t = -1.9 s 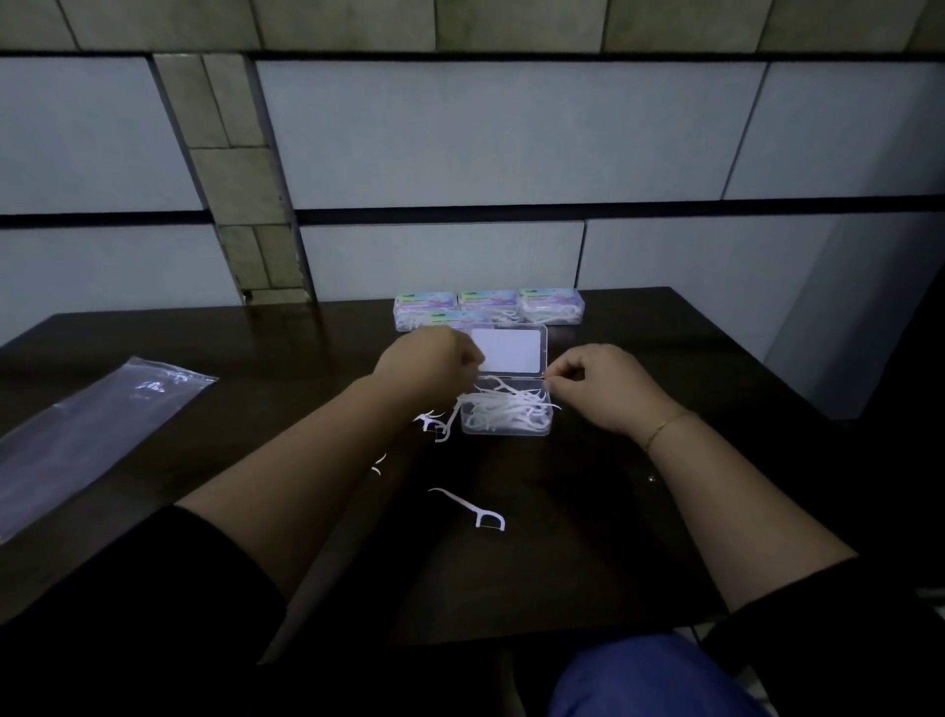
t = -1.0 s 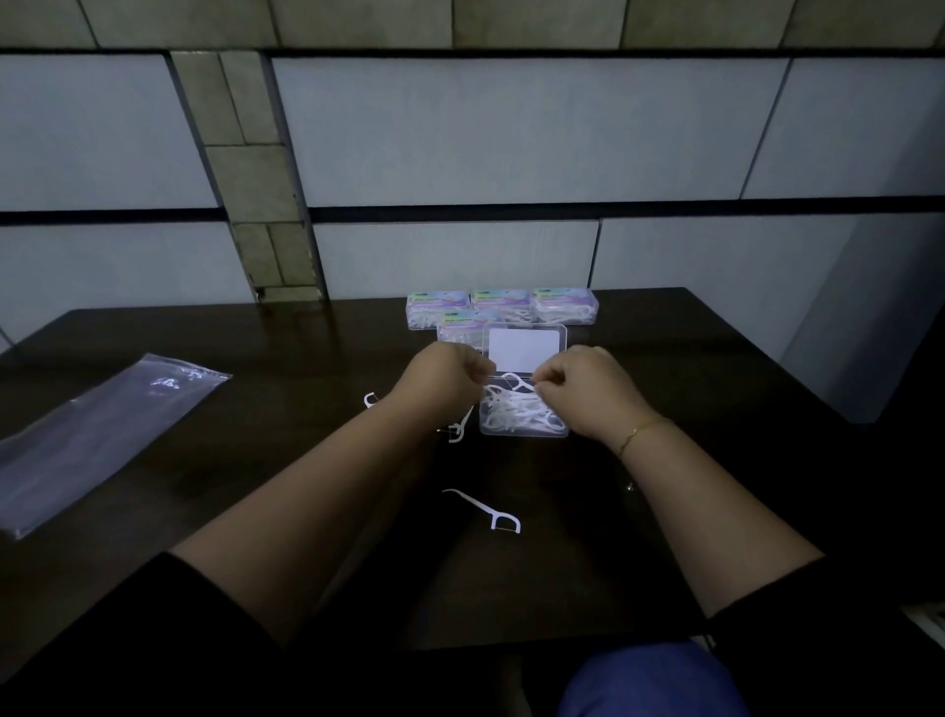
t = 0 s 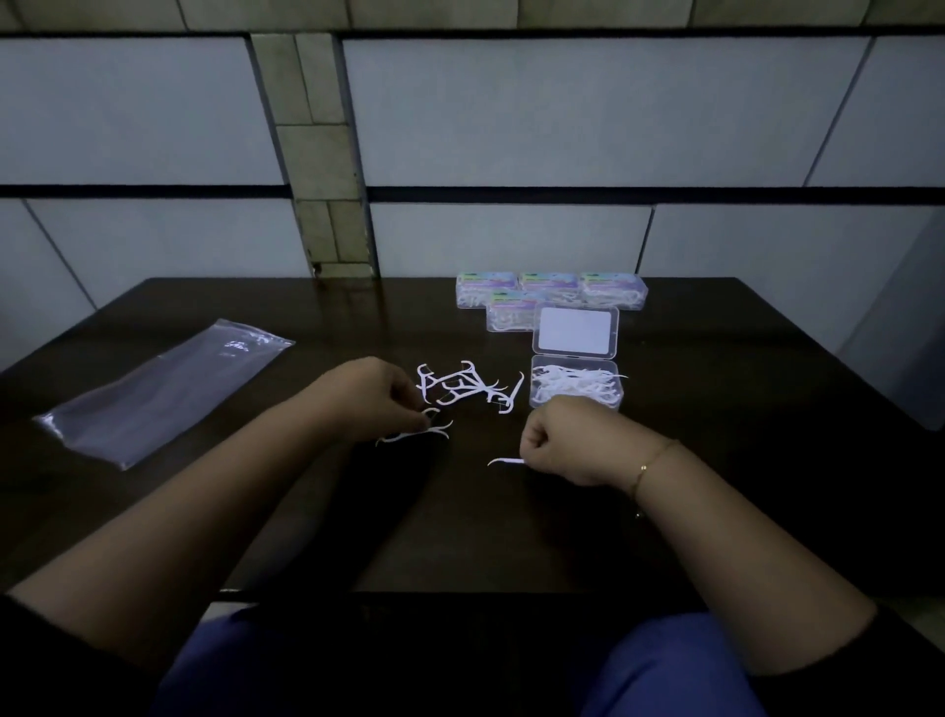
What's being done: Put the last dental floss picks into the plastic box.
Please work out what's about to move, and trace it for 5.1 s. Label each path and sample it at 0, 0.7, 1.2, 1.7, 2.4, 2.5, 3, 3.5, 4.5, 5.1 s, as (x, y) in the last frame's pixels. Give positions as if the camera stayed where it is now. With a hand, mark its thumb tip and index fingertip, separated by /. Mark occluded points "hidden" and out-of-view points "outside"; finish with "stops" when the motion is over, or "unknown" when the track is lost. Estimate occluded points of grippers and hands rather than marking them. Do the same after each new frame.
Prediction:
white dental floss pick: (521, 463) (499, 445) (568, 380) hidden hidden hidden hidden hidden hidden hidden
small bunch of white floss picks: (418, 433) (419, 432) (466, 393) (575, 372) hidden hidden hidden hidden hidden hidden
bunch of white floss picks: (464, 387) (464, 387) (464, 387) (464, 387) (464, 387) (464, 387) (464, 387) (464, 387) (470, 396) (464, 416)
left hand: (428, 422)/(423, 410) (407, 438)/(402, 435) (471, 393)/(467, 391) (567, 357)/(574, 357) (555, 374)/(557, 344) (553, 373)/(557, 345) (446, 351)/(459, 324) (411, 367)/(408, 382) (456, 401)/(464, 393) (452, 422)/(453, 415)
right hand: (527, 446)/(527, 460) (498, 450)/(507, 452) (584, 367)/(585, 380) (617, 352)/(615, 367) (613, 379)/(594, 373) (607, 377)/(587, 371) (566, 365)/(546, 347) (521, 388)/(517, 384) (487, 383)/(460, 360) (474, 416)/(485, 415)

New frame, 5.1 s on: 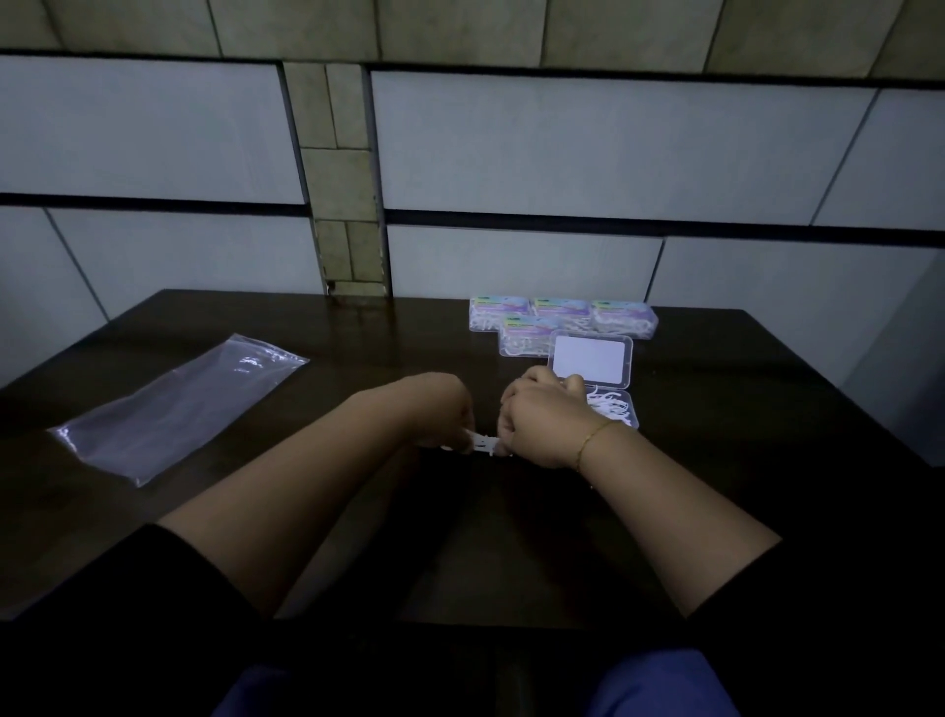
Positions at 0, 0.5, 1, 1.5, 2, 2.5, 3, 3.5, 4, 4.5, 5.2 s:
bunch of white floss picks: (483, 444) (490, 447) (497, 443) (563, 388) (634, 396) hidden hidden hidden hidden hidden hidden
white dental floss pick: hidden (550, 382) (593, 395) hidden hidden hidden hidden hidden hidden hidden hidden
left hand: (468, 447)/(468, 439) (467, 444)/(462, 441) (469, 454)/(455, 451) (527, 394)/(515, 393) (589, 380)/(579, 362) (604, 430)/(556, 374) (583, 420)/(538, 355) (585, 417)/(564, 365) (585, 415)/(568, 357) (596, 416)/(531, 339) (593, 417)/(584, 364)
right hand: (491, 442)/(501, 441) (574, 384)/(581, 372) (597, 403)/(606, 387) (613, 382)/(621, 373) (651, 398)/(649, 385) (632, 418)/(612, 397) (598, 384)/(586, 387) (599, 384)/(587, 371) (630, 403)/(619, 384) (616, 374)/(645, 323) (626, 418)/(615, 391)

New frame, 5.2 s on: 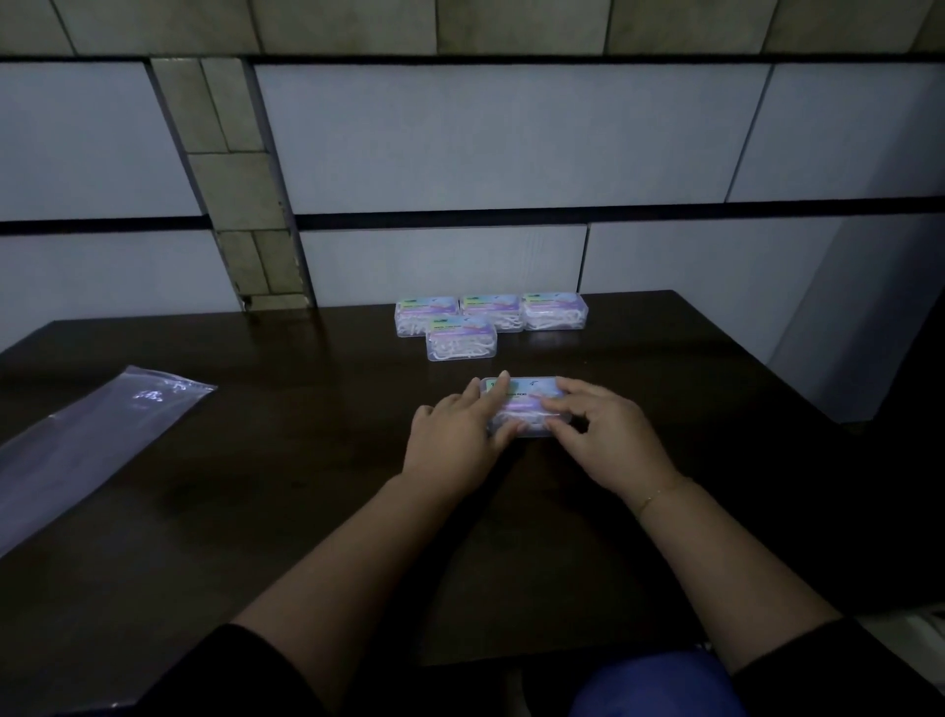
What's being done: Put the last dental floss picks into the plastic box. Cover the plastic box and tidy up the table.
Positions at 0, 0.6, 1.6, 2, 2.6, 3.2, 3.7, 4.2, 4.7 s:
clear plastic floss box with hinged lid: (526, 405) (544, 334) hidden hidden hidden hidden hidden hidden hidden
empty clear plastic bag: (78, 449) (78, 449) (108, 435) (32, 495) outside outside outside outside outside
left hand: (520, 417)/(508, 363) (536, 372)/(525, 329) (38, 541)/outside outside outside outside outside outside outside
right hand: (552, 415)/(540, 388) (542, 371)/(538, 326) (132, 483)/(98, 423) (82, 504)/(73, 488) outside outside outside outside outside

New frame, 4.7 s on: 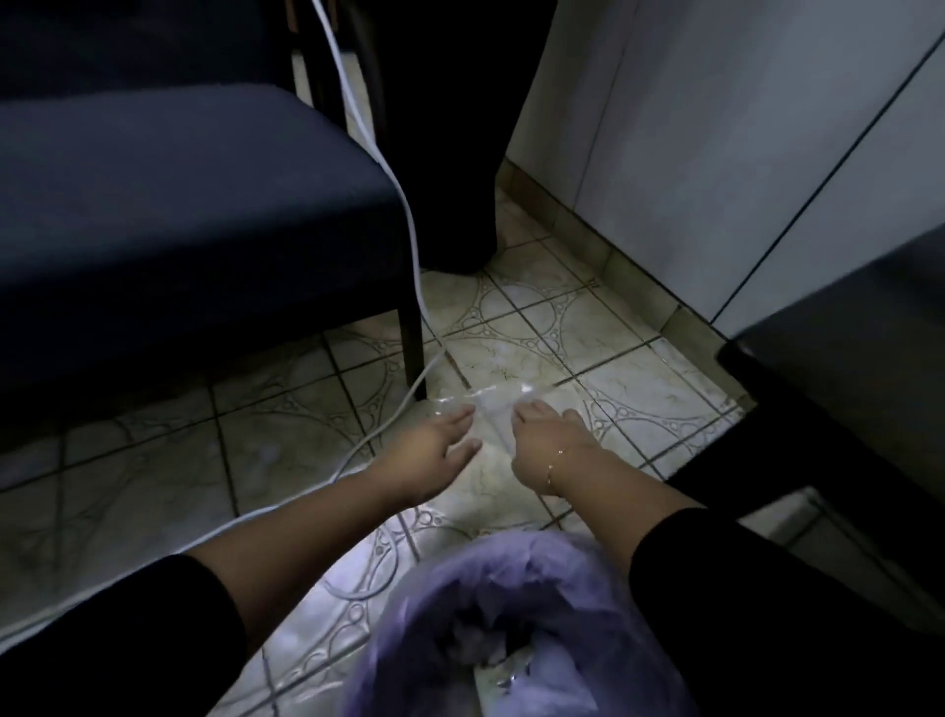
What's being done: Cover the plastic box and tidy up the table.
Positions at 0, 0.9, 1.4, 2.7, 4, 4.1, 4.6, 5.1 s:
empty clear plastic bag: (490, 414) outside hidden hidden hidden hidden hidden hidden
left hand: (482, 435)/(479, 404) outside unknown
right hand: (520, 449)/(511, 406) outside unknown

